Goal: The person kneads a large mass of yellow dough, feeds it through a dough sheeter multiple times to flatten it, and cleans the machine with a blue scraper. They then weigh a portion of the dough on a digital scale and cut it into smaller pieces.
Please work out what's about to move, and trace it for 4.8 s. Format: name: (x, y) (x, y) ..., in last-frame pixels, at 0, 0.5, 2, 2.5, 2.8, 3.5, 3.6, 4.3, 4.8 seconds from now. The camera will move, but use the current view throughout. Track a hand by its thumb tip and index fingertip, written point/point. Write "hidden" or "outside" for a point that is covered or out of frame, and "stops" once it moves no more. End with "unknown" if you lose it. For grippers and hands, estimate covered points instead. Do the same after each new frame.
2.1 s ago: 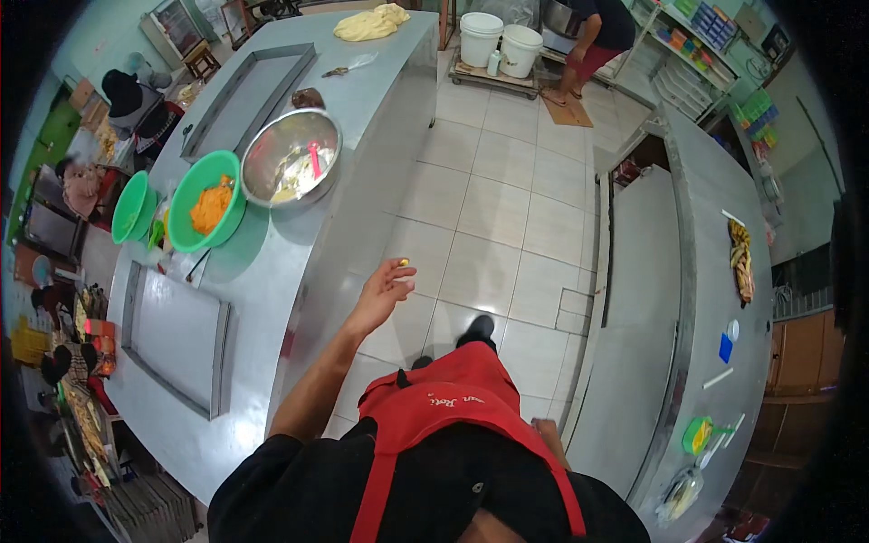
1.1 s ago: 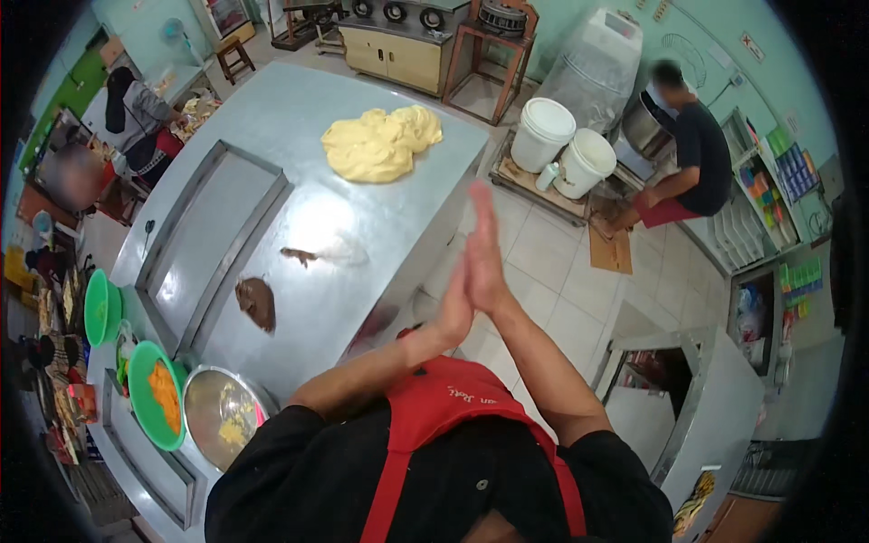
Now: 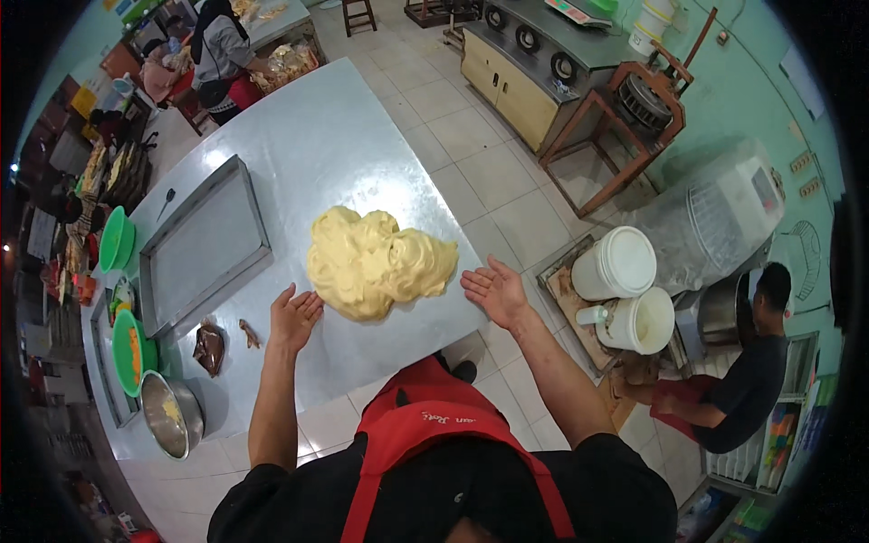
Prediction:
large mass of yellow dough: (376, 262) (362, 250) (486, 26) outside outside outside outside outside outside
left hand: (294, 284)/(314, 291) (336, 235)/(354, 240) (457, 28)/(461, 27) outside outside outside outside outside outside
right hand: (488, 259)/(470, 270) (383, 233)/(371, 242) (505, 18)/(494, 33) (500, 3)/(479, 8) outside outside outside (460, 2)/outside outside

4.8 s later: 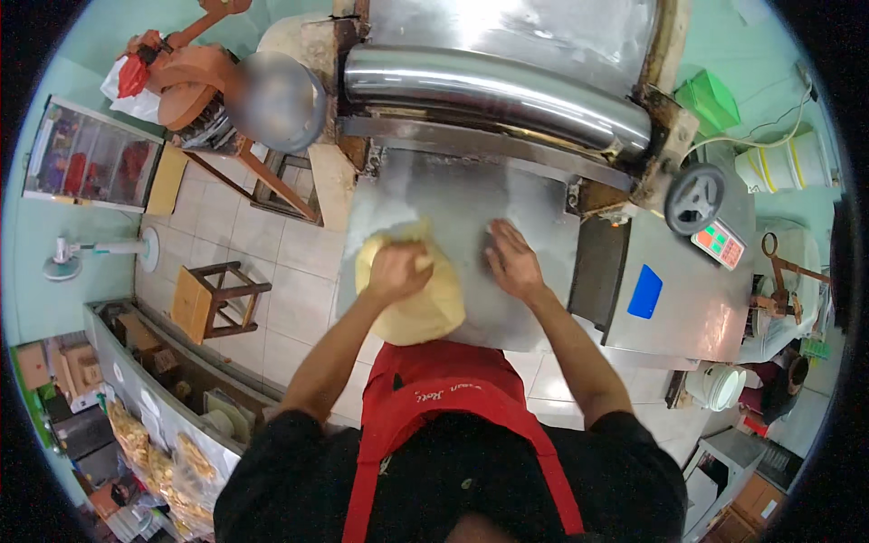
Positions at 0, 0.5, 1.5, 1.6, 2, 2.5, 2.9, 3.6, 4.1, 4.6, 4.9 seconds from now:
large mass of yellow dough: (413, 288) (404, 285) (422, 304) (422, 304) (422, 304) hidden hidden hidden hidden hidden hidden
left hand: (428, 267)/(420, 254) (393, 308)/(383, 276) (398, 253)/(384, 200) (425, 265)/(413, 210) (500, 378)/(518, 362) (592, 366)/(592, 355) (675, 422)/(674, 418) (696, 406)/(694, 401) (715, 432)/(713, 430) (717, 422)/(714, 419) (722, 439)/(721, 437)
right hand: (487, 257)/(489, 231) (441, 206)/(446, 173) (459, 392)/(490, 366) (500, 434)/(529, 419) (527, 492)/(541, 486) (584, 503)/(583, 503) (595, 516)/(587, 519) (662, 516)/(659, 520) (664, 521)/(656, 532) (652, 539)/outside (648, 541)/outside

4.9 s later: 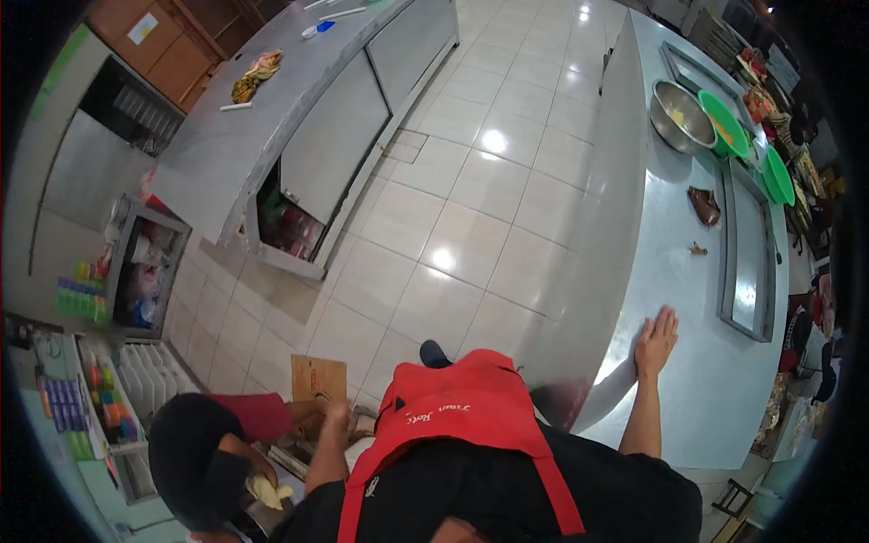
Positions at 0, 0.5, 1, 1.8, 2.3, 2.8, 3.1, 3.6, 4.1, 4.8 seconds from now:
lump of yellow margarine: hidden hidden hidden hidden hidden hidden outside (356, 39) (371, 105) (363, 278)
left hand: (346, 393)/(349, 395) (359, 235)/(359, 236) (346, 221)/(350, 226) (359, 178)/(363, 183) (366, 121)/(368, 129) (383, 120)/(386, 128) (394, 120)/(397, 129) (417, 119)/(419, 129) (519, 141)/(526, 155) (532, 229)/(547, 242)
right hand: (651, 322)/(668, 308) (581, 243)/(600, 237) (414, 63)/(422, 51) outside (380, 1)/outside (381, 3)/outside outside (356, 37)/(353, 42) (375, 101)/(371, 112) (370, 273)/(369, 284)

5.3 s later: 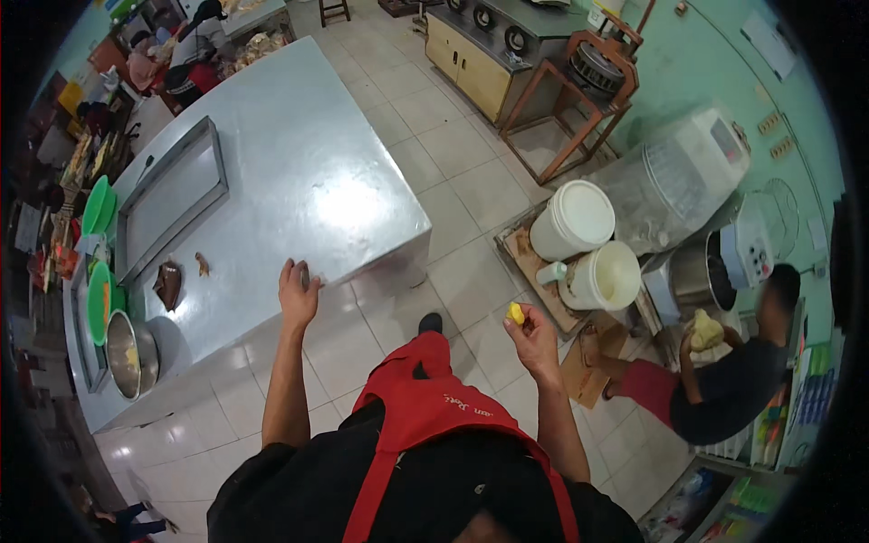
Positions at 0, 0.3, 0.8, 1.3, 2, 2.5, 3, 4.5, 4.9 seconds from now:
lump of yellow margarine: (516, 314) (543, 250) (511, 113) (435, 64) (426, 23) outside hidden outside outside
left hand: (316, 278)/(300, 260) (341, 197)/(322, 182) (321, 184)/(305, 175) (289, 184)/(278, 190) (354, 32)/(348, 32) (357, 87)/(354, 96) (307, 33)/(305, 40) outside outside
right hand: (508, 323)/(514, 312) (535, 253)/(537, 249) (506, 118)/(508, 116) (433, 66)/(434, 67) (422, 24)/(424, 26) outside outside outside outside

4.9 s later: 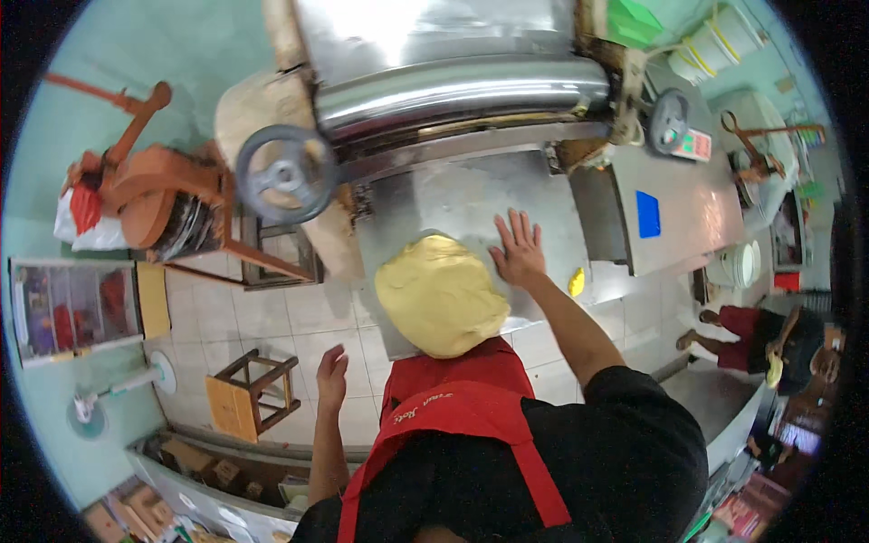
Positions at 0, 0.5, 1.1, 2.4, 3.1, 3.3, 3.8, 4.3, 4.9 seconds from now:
large mass of yellow dough: (440, 295) (434, 292) (436, 292) (438, 295) (438, 295) (438, 295) (436, 292) (462, 309) (456, 250)
left hand: (346, 359)/(337, 346) (424, 308)/(375, 277) (376, 315)/(362, 284) (314, 388)/(304, 372) (370, 326)/(375, 314) (383, 318)/(392, 309) (402, 288)/(410, 285) (438, 353)/(424, 297) (434, 286)/(429, 267)
right hand: (494, 250)/(500, 218) (450, 323)/(446, 273) (459, 308)/(462, 279) (436, 428)/(449, 415) (479, 355)/(499, 341) (490, 327)/(523, 318) (474, 271)/(455, 276) (515, 295)/(482, 288) (509, 272)/(513, 255)

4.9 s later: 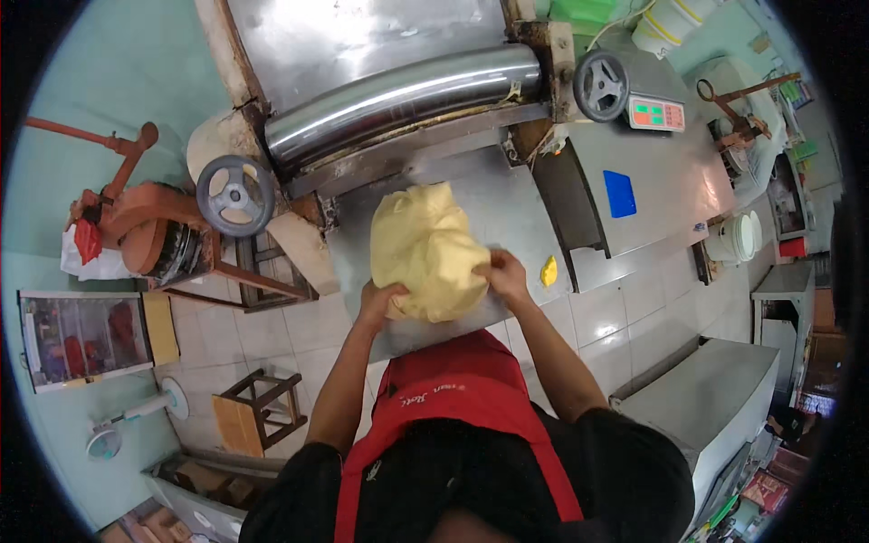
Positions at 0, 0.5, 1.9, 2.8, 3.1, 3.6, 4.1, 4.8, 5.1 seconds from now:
large mass of yellow dough: (426, 254) (422, 258) (420, 51) (380, 31) (380, 31) (387, 52) (409, 173) (390, 92) (402, 88)
left hand: (403, 289)/(399, 272) (409, 282)/(363, 268) (190, 22)/outside (313, 188)/(325, 176) (334, 186)/(345, 177) (407, 196)/(411, 193) (433, 278)/(414, 273) (371, 232)/(348, 218) (380, 189)/(365, 176)
right hand: (477, 269)/(482, 252) (559, 152)/(542, 168) outside (502, 147)/(501, 144) (494, 132)/(488, 126) (447, 182)/(447, 171) (435, 297)/(412, 268) (450, 194)/(443, 179) (479, 174)/(491, 153)

